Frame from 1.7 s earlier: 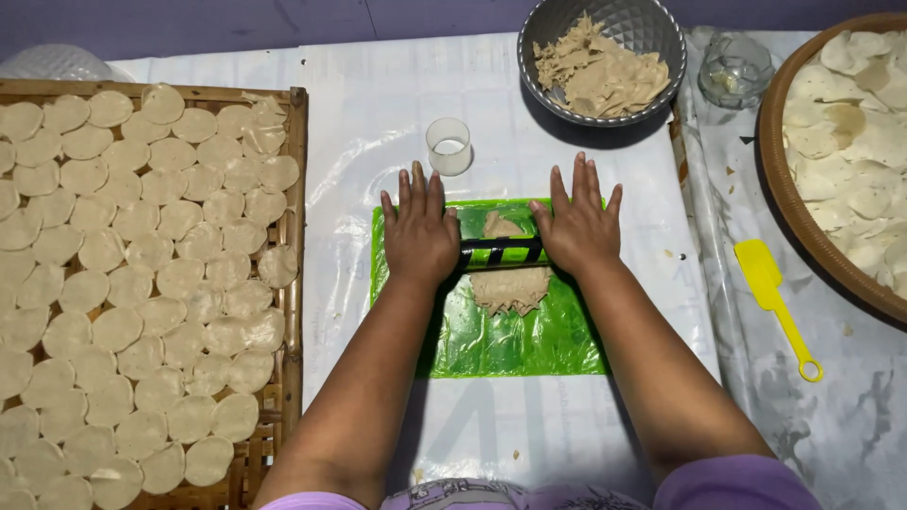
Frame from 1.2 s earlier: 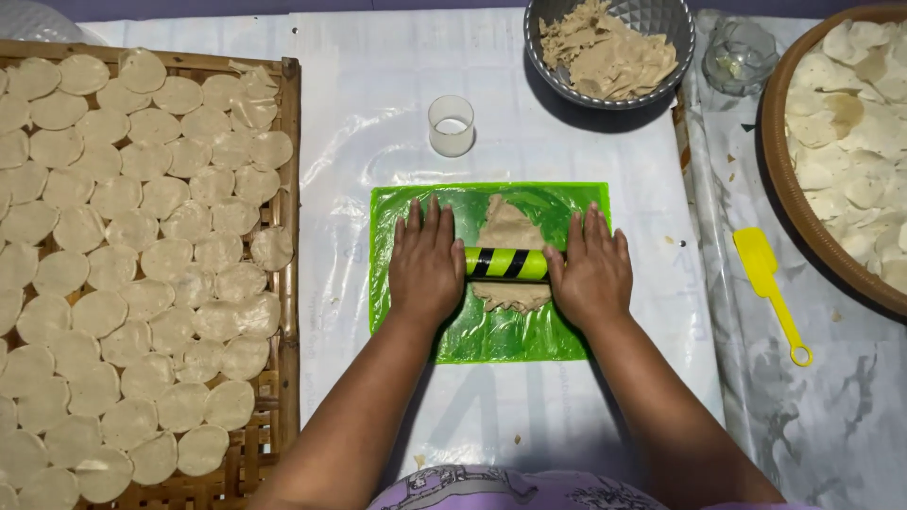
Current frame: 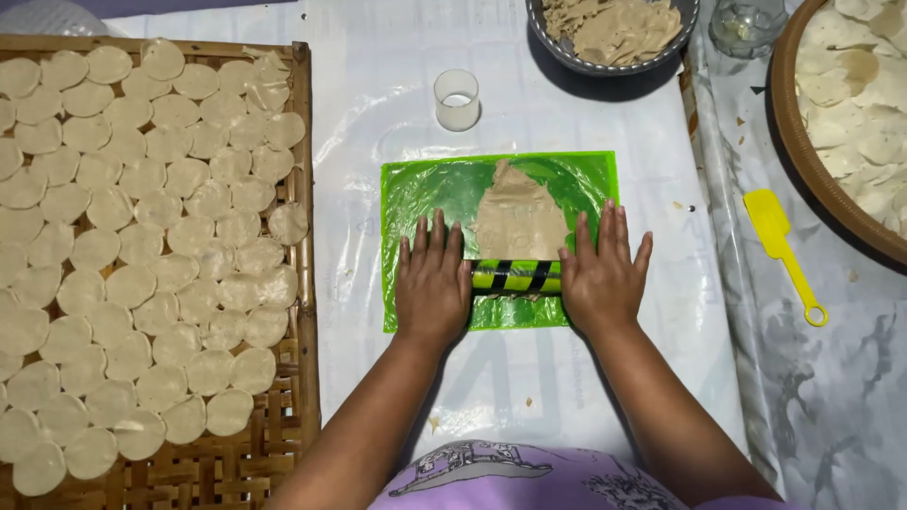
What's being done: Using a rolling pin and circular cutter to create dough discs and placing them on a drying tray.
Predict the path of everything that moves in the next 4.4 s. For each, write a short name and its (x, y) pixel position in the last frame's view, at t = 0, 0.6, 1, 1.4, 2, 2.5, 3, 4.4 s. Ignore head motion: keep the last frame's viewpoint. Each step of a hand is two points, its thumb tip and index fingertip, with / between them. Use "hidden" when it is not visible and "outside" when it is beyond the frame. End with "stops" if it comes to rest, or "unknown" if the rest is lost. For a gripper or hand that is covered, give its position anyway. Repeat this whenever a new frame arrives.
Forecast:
green and black striped rolling pin: (516, 276) (510, 331) (507, 295) (512, 240) (511, 324) (512, 283) (507, 209) (514, 181)
left hand: (470, 264)/(459, 225) (444, 334)/(453, 307) (476, 290)/(455, 253) (460, 195)/(442, 153) (455, 349)/(462, 310) (471, 302)/(446, 258) (449, 158)/(422, 126) (471, 149)/(473, 121)
right hand: (562, 247)/(582, 216) (565, 353)/(568, 316) (547, 279)/(575, 242) (538, 173)/(559, 138) (563, 343)/(569, 297) (551, 301)/(569, 258) (532, 140)/(556, 111) (535, 200)/(543, 161)

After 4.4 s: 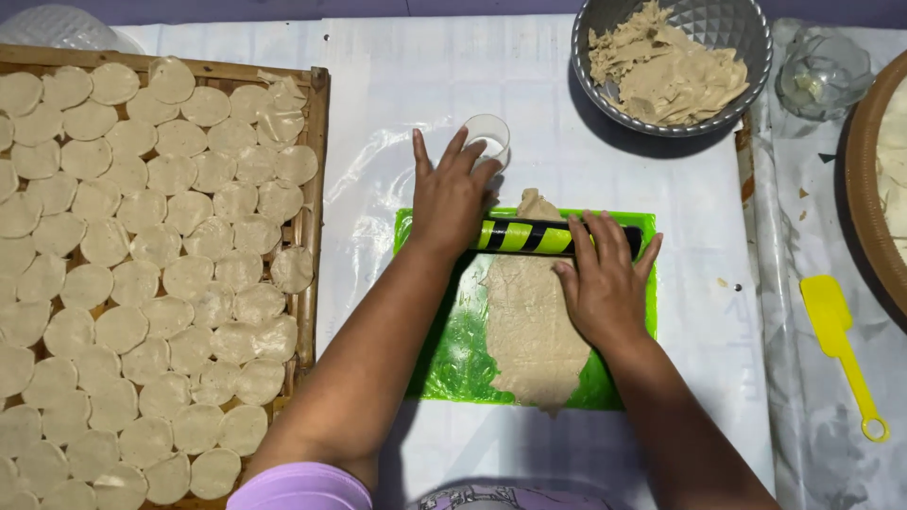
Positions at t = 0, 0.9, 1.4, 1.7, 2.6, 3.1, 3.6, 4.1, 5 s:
green and black striped rolling pin: (536, 237) (541, 237) (533, 206) (544, 214) (477, 210) (431, 203) (486, 247) (523, 251) (516, 252)
yellow plastic spatula: (842, 347) (842, 347) (842, 347) (842, 347) (791, 302) (567, 197) (642, 317) (666, 331) hidden
clear plastic circular cutter: (486, 144) (416, 87) stops
left hand: (492, 196)/(496, 168) (493, 220)/(474, 189) (492, 167)/(474, 145) (504, 194)/(490, 160) (436, 254)/(409, 224) (406, 263)/(369, 236) (440, 287)/(415, 246) (484, 242)/(473, 210) (473, 194)/(451, 156)
right hand: (556, 260)/(569, 218) (560, 221)/(584, 188) (561, 184)/(575, 169) (555, 218)/(580, 173) (797, 333)/(811, 319) (586, 201)/(585, 203) (657, 334)/(664, 306) (579, 222)/(594, 202) (557, 190)/(569, 173)

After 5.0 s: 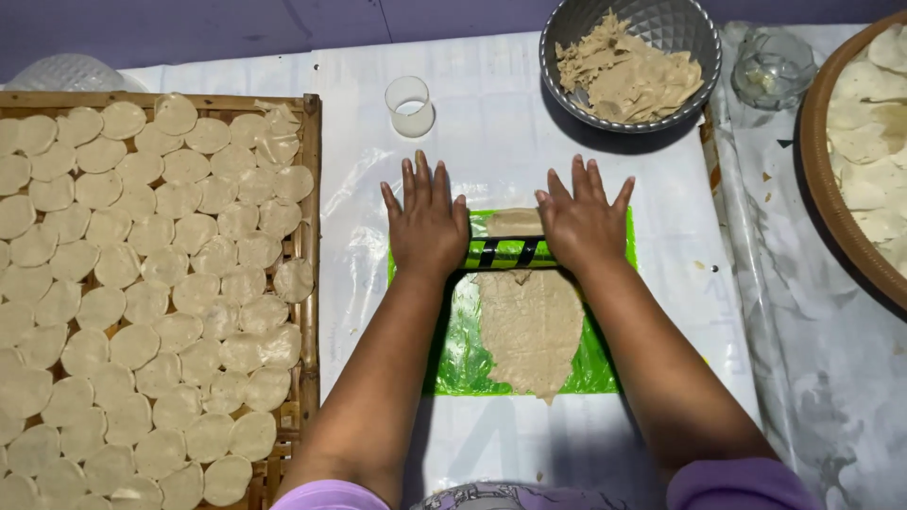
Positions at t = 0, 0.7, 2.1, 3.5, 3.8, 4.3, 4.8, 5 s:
green and black striped rolling pin: (507, 252) (502, 311) (504, 357) (500, 233) (497, 229) (493, 195) (455, 207) (414, 218)
yellow plastic spatula: hidden (634, 336) (647, 310) (647, 310) (647, 310) (647, 310) (645, 299) (599, 257)
left hand: (463, 199)/(441, 165) (459, 313)/(450, 274) (474, 311)/(454, 266) (467, 183)/(447, 154) (455, 239)/(446, 202) (479, 225)/(444, 187) (443, 260)/(407, 244) (414, 280)/(391, 277)
right hand: (541, 191)/(553, 177) (629, 347)/(640, 336) (535, 300)/(545, 267) (520, 183)/(538, 157) (528, 245)/(549, 214) (557, 170)/(573, 135) (665, 335)/(663, 311) (615, 268)/(607, 263)

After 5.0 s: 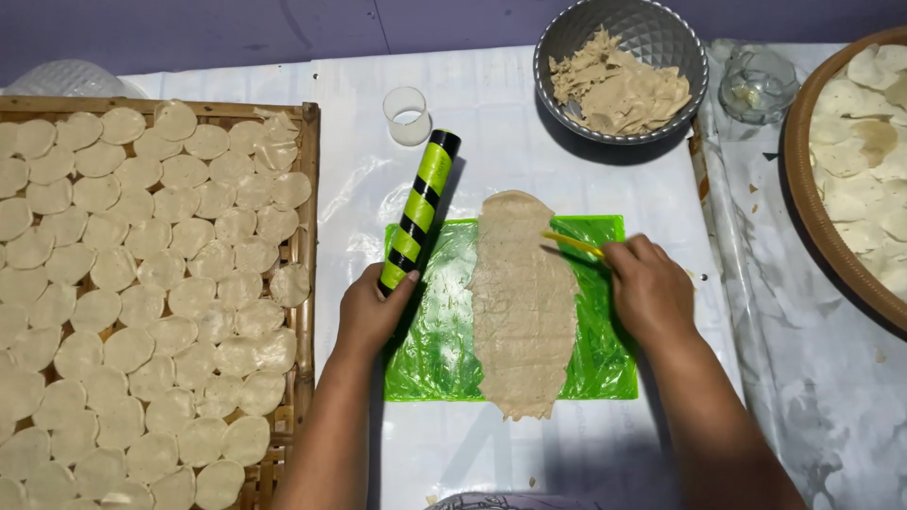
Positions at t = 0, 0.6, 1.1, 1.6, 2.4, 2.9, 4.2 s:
green and black striped rolling pin: (418, 217) (382, 217) (374, 220) (373, 217) (479, 296) (474, 335) (480, 212)
yellow plastic spatula: (598, 252) (589, 215) (559, 205) (519, 278) (656, 316) stops
left hand: (418, 277)/(396, 275) (387, 275)/(389, 284) (386, 278)/(387, 287) (384, 279)/(384, 286) (435, 351)/(425, 301) (445, 347)/(437, 300) (436, 173)/(416, 161)
right hand: (613, 264)/(605, 259) (603, 215)/(591, 222) (559, 202)/(562, 209) (520, 282)/(526, 281) (579, 332)/(592, 279) (502, 347)/(527, 300) (536, 175)/(541, 152)

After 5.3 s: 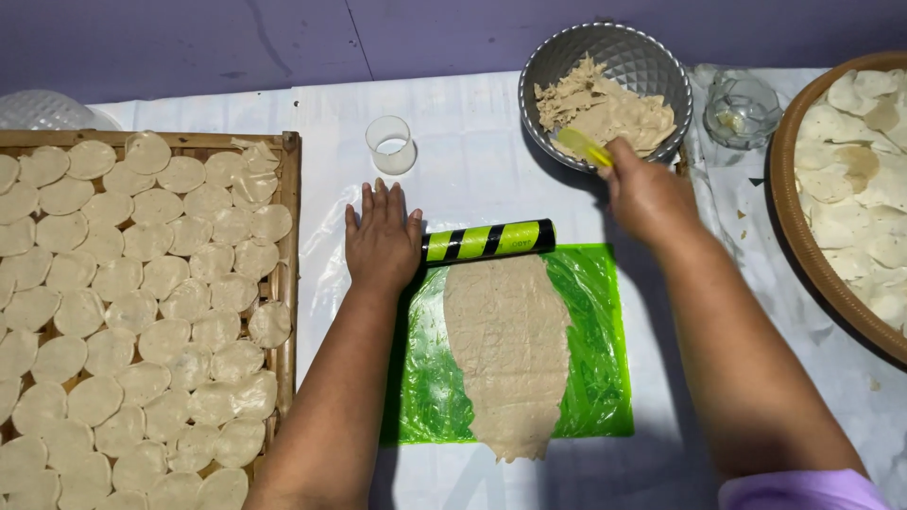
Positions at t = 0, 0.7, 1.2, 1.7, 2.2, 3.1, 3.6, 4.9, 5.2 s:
green and black striped rolling pin: (462, 245) (464, 246) (463, 246) (463, 246) (459, 245) (460, 251) (490, 329) (562, 336) (565, 376)
yellow plastic spatula: (601, 157) (652, 123) (646, 133) (632, 146) (643, 205) (628, 378) (838, 437) (858, 451) (858, 451)
small lump of beige dough: hidden hidden hidden (585, 143) (594, 195) (584, 385) (601, 378) stops
left hand: (416, 213)/(392, 188) (413, 215)/(393, 189) (412, 213)/(396, 188) (409, 217)/(390, 189) (415, 216)/(387, 190) (417, 287)/(405, 254) (424, 366)/(424, 336) (524, 301)/(510, 253) (532, 375)/(517, 326)
right hand: (607, 171)/(615, 164) (629, 143)/(649, 144) (618, 152)/(633, 146) (607, 131)/(629, 156) (627, 185)/(653, 214) (650, 416)/(631, 361) (815, 435)/(833, 405) (601, 291)/(608, 255) (601, 381)/(625, 327)

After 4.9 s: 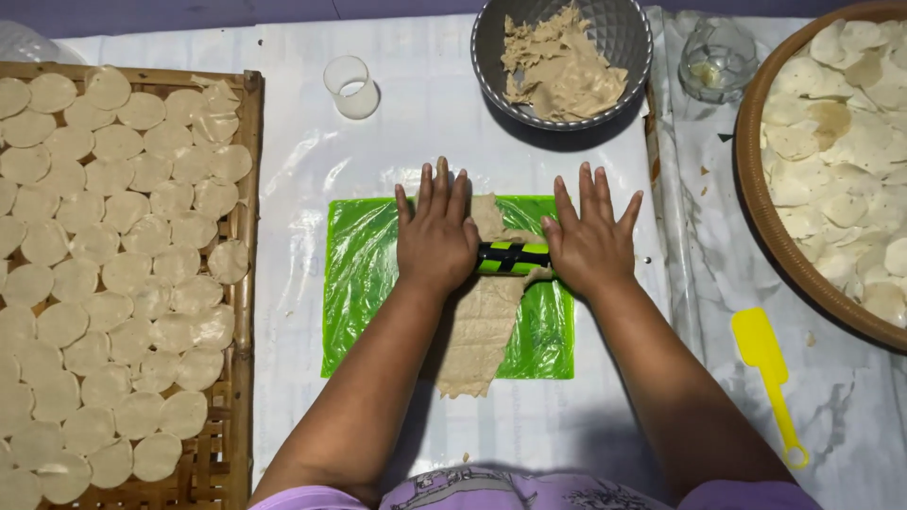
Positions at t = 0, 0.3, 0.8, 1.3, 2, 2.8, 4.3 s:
green and black striped rolling pin: (507, 258) (503, 292) (509, 247) (512, 206) (518, 238) (514, 214) (501, 253)
left hand: (471, 220)/(462, 175) (472, 288)/(462, 243) (462, 256)/(467, 217) (480, 163)/(463, 143) (466, 231)/(458, 195) (466, 199)/(453, 169) (467, 236)/(443, 196)
right hand: (546, 215)/(560, 185) (537, 298)/(564, 249) (560, 275)/(555, 229) (545, 172)/(559, 159) (541, 247)/(562, 215) (544, 187)/(570, 157) (529, 238)/(558, 197)

